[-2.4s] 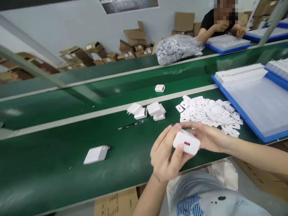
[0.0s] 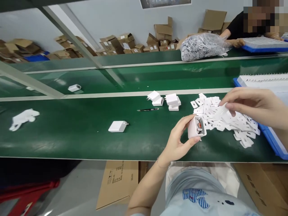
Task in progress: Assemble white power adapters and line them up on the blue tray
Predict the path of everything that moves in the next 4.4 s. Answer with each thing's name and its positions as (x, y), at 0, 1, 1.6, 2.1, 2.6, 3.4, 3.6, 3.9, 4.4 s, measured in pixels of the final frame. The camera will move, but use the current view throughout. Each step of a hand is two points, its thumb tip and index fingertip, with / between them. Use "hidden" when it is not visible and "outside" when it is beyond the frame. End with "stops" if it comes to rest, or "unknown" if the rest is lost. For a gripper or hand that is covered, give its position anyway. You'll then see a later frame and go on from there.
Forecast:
white power adapter: (197, 127) (204, 138) (207, 125) (205, 125) (226, 109) (251, 93) (253, 94) (253, 93) (250, 87)
white power adapter: (171, 99) (171, 99) (171, 99) (171, 99) (171, 99) (170, 97) (171, 99) (172, 95) (206, 111)
white slotted end cap: (224, 108) (209, 139) (211, 134) (210, 134) (215, 113) hidden hidden hidden hidden
left hand: (200, 138)/(197, 116) (203, 149)/(211, 153) (213, 137)/(201, 116) (214, 137)/(204, 122) (214, 116)/(226, 122) (175, 94)/(172, 92) (177, 101)/(174, 95) (179, 97)/(173, 91) (212, 119)/(207, 104)
right hand: (225, 104)/(220, 106) (204, 135)/(189, 119) (213, 134)/(199, 118) (215, 130)/(205, 132) (225, 115)/(226, 104) (254, 95)/(256, 94) (252, 96)/(258, 95) (249, 99)/(255, 98) (217, 109)/(215, 106)

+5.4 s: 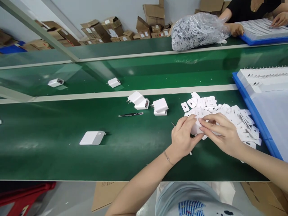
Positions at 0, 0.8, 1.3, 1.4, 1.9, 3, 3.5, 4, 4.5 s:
white power adapter: (197, 126) (202, 134) (205, 128) (204, 127) (204, 128) (283, 85) (256, 91) (263, 90) (263, 90)
white power adapter: (114, 83) (114, 83) (114, 83) (114, 83) (114, 83) (114, 83) (165, 78) (197, 107) (212, 132)
white slotted end cap: (200, 125) (203, 135) (205, 139) (205, 138) hidden hidden hidden hidden hidden
left hand: (204, 129)/(200, 119) (209, 139)/(206, 135) (206, 141)/(201, 119) (206, 141)/(199, 120) (207, 142)/(197, 123) (197, 127)/(201, 119) (173, 80)/(166, 78) (199, 116)/(197, 94) (214, 143)/(212, 117)
right hand: (203, 128)/(194, 123) (201, 143)/(190, 123) (207, 140)/(200, 123) (208, 140)/(199, 124) (208, 139)/(198, 131) (268, 85)/(274, 79) (254, 98)/(261, 86) (235, 120)/(228, 113) (232, 115)/(233, 115)

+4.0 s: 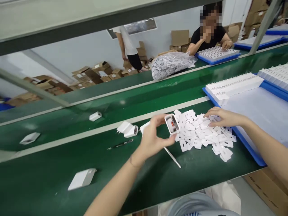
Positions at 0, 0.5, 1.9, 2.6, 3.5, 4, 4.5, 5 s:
white power adapter: (171, 124) (175, 141) (187, 145) (186, 138) (188, 131) (242, 90) (225, 98) (224, 98)
white power adapter: (95, 116) (95, 116) (95, 116) (95, 116) (95, 116) (95, 116) (150, 99) (159, 100)
white slotted end cap: hidden (205, 120) (194, 145) (189, 143) hidden hidden hidden hidden
left hand: (173, 130)/(167, 114) (186, 149)/(177, 129) (189, 151)/(195, 153) (192, 146)/(185, 135) (183, 129)/(195, 130) (170, 114)/(173, 117) (152, 99)/(150, 97) (161, 102)/(158, 98)
right hand: (208, 125)/(204, 120) (202, 122)/(205, 121) (191, 142)/(179, 134) (188, 140)/(179, 140) (190, 134)/(187, 127) (238, 86)/(241, 83) (229, 100)/(229, 92) (221, 111)/(213, 107)

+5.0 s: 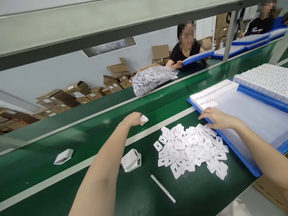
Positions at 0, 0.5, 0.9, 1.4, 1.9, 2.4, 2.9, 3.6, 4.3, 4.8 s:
white power adapter: (144, 119) (166, 158) (178, 158) (173, 155) (175, 156) (182, 159) (177, 153) (180, 155) (223, 93) (219, 103)
white power adapter: (63, 157) (63, 157) (63, 157) (63, 157) (63, 157) (63, 157) (63, 157) (63, 157) (63, 157) (122, 151)
white slotted end cap: hidden hidden (189, 135) (184, 144) (182, 146) (190, 153) (185, 149) (185, 155) hidden hidden
left hand: (147, 121)/(142, 117) (178, 151)/(169, 136) (188, 153)/(182, 140) (188, 153)/(179, 137) (186, 154)/(179, 145) (187, 160)/(193, 163) (192, 157)/(180, 141) (188, 160)/(183, 140) (160, 119)/(161, 115) unknown
right hand: (209, 122)/(200, 118) (205, 125)/(207, 128) (188, 137)/(188, 133) (181, 146)/(181, 138) (182, 146)/(179, 140) (183, 145)/(173, 144) (184, 142)/(175, 137) (186, 160)/(173, 141) (220, 95)/(225, 83) (218, 103)/(218, 95)

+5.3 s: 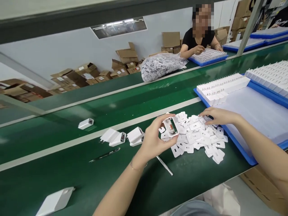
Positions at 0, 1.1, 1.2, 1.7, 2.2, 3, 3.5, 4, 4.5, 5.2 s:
white power adapter: (170, 127) (175, 137) (176, 138) (174, 130) (173, 132) (175, 131) (175, 132) (177, 129) (232, 83) (230, 97)
white power adapter: (86, 124) (86, 124) (86, 124) (86, 124) (86, 124) (86, 124) (86, 124) (86, 124) (141, 105) (161, 99)
white slotted end cap: hidden (187, 132) (189, 134) (188, 128) (186, 132) (188, 130) (185, 131) (182, 127) hidden hidden
left hand: (175, 133)/(173, 116) (191, 142)/(188, 123) (191, 143)/(186, 122) (190, 134)/(184, 120) (189, 136)/(185, 119) (188, 133)/(186, 120) (189, 134)/(186, 120) (185, 131)/(188, 123) (168, 105)/(167, 102) (165, 101)/(162, 96)
right hand: (205, 124)/(200, 119) (187, 134)/(180, 118) (187, 136)/(178, 117) (187, 130)/(181, 120) (188, 132)/(180, 130) (189, 127)/(184, 130) (187, 130)/(180, 131) (187, 132)/(179, 120) (227, 87)/(230, 82) (228, 95)/(228, 92)

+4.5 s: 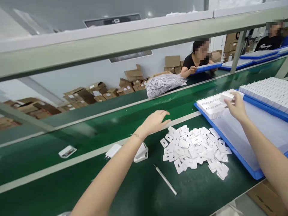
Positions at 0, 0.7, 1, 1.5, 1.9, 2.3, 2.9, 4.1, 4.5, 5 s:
white power adapter: (227, 98) (228, 110) (228, 109) (220, 113) hidden hidden hidden hidden hidden hidden
white power adapter: (145, 123) (164, 113) (172, 118) (167, 150) (178, 147) (184, 145) (180, 144) (180, 139) stops
white slotted end cap: hidden hidden hidden hidden hidden (197, 134) (190, 141) stops
left hand: (171, 120)/(170, 116) (168, 115)/(165, 111) (177, 124)/(171, 114) (173, 157)/(167, 143) (187, 156)/(181, 136) (192, 154)/(191, 136) (190, 150)/(189, 133) (191, 143)/(187, 127) stops
right hand: (223, 101)/(226, 97) (226, 108)/(225, 105) (228, 112)/(226, 105) (217, 117)/(213, 110) (213, 133)/(211, 129) (196, 136)/(194, 134) (188, 142)/(186, 138) (187, 139)/(187, 139) (187, 138)/(188, 139) (188, 138)/(183, 132)

